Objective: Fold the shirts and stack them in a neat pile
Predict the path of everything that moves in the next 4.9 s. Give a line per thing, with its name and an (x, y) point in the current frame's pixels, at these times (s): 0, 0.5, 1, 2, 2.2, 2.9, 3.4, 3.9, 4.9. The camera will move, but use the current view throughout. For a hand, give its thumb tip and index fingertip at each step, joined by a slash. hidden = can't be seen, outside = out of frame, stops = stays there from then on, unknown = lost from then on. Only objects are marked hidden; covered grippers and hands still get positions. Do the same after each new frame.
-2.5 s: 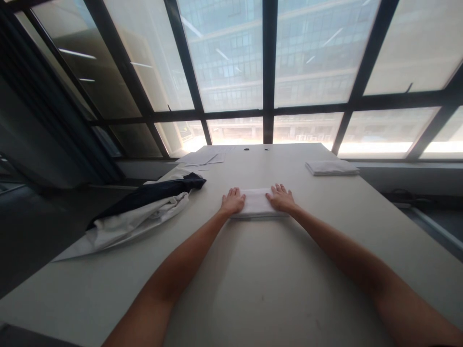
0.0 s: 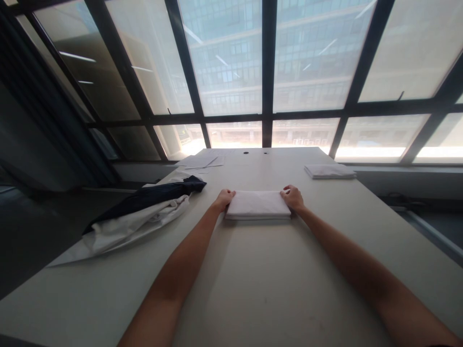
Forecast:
left hand: (236, 192)/(234, 194) (240, 190)/(241, 186) (230, 190)/(227, 189) (232, 200)/(231, 199) (237, 197)/(236, 199) (236, 193)/(238, 193) (238, 190)/(239, 194) (238, 190)/(236, 195) (258, 203)/(258, 195)
right hand: (281, 192)/(284, 190) (285, 191)/(283, 191) (285, 193)/(283, 192) (284, 193)/(282, 192) (284, 193)/(282, 192) (283, 193)/(282, 193) (283, 193)/(282, 193) (283, 193)/(282, 193) (262, 199)/(261, 193)

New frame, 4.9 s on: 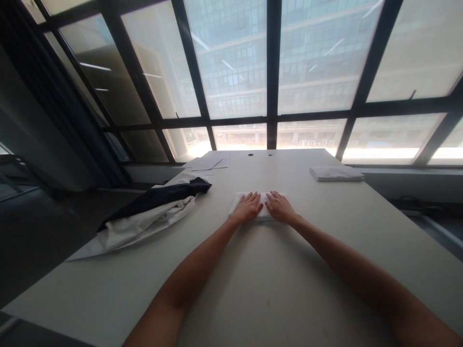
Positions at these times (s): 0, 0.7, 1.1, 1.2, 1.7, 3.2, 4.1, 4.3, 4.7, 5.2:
folded white shirt: (263, 206) (259, 206) (261, 206) (262, 206) (290, 188) (332, 169) stops
left hand: (263, 205)/(263, 197) (231, 196)/(229, 200) (242, 206)/(235, 208) (244, 205)/(241, 207) (269, 187)/(268, 184) (317, 178)/(310, 170) (314, 171)/(309, 170) (310, 172)/(307, 170) (283, 181)/(285, 178) (271, 202)/(274, 198)
right hand: (267, 201)/(266, 195) (292, 198)/(290, 198) (285, 204)/(287, 200) (286, 205)/(287, 201) (316, 192)/(316, 188) (353, 172)/(355, 175) (353, 169)/(353, 170) unknown

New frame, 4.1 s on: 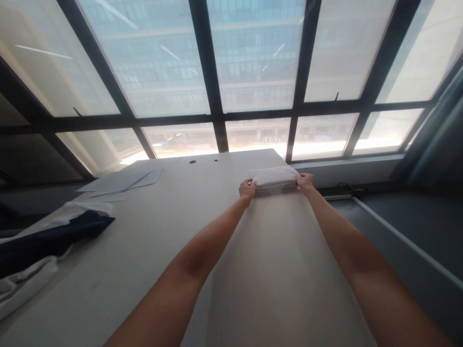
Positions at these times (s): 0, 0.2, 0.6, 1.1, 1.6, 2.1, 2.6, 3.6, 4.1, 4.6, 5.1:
left hand: (258, 181)/(254, 179) (253, 182)/(251, 179) (221, 198)/(225, 194) (201, 234)/(208, 225) (193, 242)/(197, 227) (194, 243)/(199, 230) (193, 244)/(199, 232) (193, 244)/(199, 229) (190, 246)/(196, 230) (189, 246)/(194, 231) (187, 253)/(193, 237)

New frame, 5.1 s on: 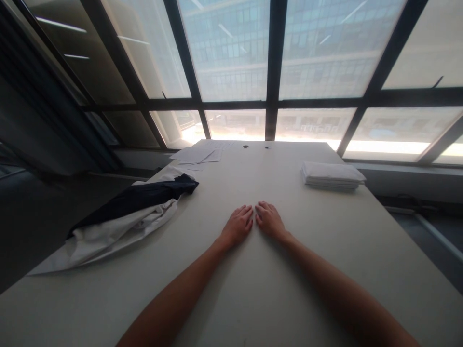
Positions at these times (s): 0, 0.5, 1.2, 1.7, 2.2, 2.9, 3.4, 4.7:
left hand: (253, 219)/(255, 209) (253, 219)/(256, 209) (251, 221)/(255, 210) (252, 221)/(254, 211) (250, 223)/(254, 212) (251, 223)/(254, 212) (251, 223)/(254, 212) (167, 178)/(165, 179)

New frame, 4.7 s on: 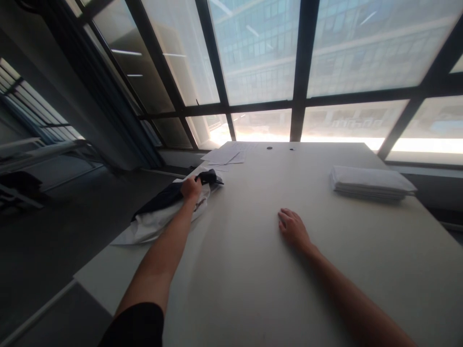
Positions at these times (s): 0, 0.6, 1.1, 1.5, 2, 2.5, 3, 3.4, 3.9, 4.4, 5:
navy polo shirt: (172, 195) (236, 203) (260, 210) (293, 222) (291, 221) (304, 225) (302, 224) (315, 230) (311, 236) (311, 253) (308, 251)
left hand: (200, 177)/(197, 178) (281, 205)/(282, 201) (254, 210)/(255, 202) (258, 222)/(258, 211) (262, 225)/(263, 213) (262, 224)/(263, 213) (262, 224)/(263, 213) (263, 226)/(264, 214) (257, 236)/(260, 223) (243, 237)/(245, 227) (240, 216)/(239, 204)
right hand: (281, 222)/(277, 214) (298, 205)/(295, 197) (309, 208)/(315, 200) (357, 227)/(365, 218) (365, 229)/(364, 227) (433, 262)/(444, 250) (359, 206)/(364, 206) (455, 233)/(461, 237) (355, 246)/(356, 231) (377, 269)/(377, 255) (381, 260)/(368, 243)

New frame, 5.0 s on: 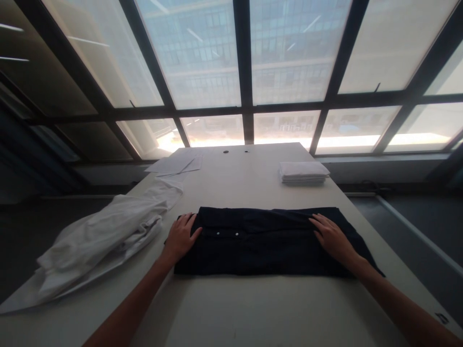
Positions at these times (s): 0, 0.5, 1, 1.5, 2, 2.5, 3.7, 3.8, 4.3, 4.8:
navy polo shirt: (268, 241) (267, 245) (267, 248) (267, 249) (267, 241) (267, 239) (267, 237) (267, 233) (271, 226) (267, 230)
left hand: (200, 228)/(199, 215) (217, 231)/(219, 215) (207, 227)/(218, 222) (212, 214)/(217, 214) (223, 203)/(225, 194) (236, 220)/(238, 214) (248, 203)/(244, 193) (248, 199)/(244, 190) (230, 225)/(231, 221) (216, 251)/(217, 246)
right hand: (317, 230)/(308, 220) (323, 230)/(309, 222) (326, 230)/(309, 222) (330, 221)/(324, 224) (308, 204)/(307, 196) (301, 225)/(303, 214) (302, 224)/(302, 213) (301, 222)/(301, 211) (305, 227)/(303, 223) (322, 246)/(322, 249)

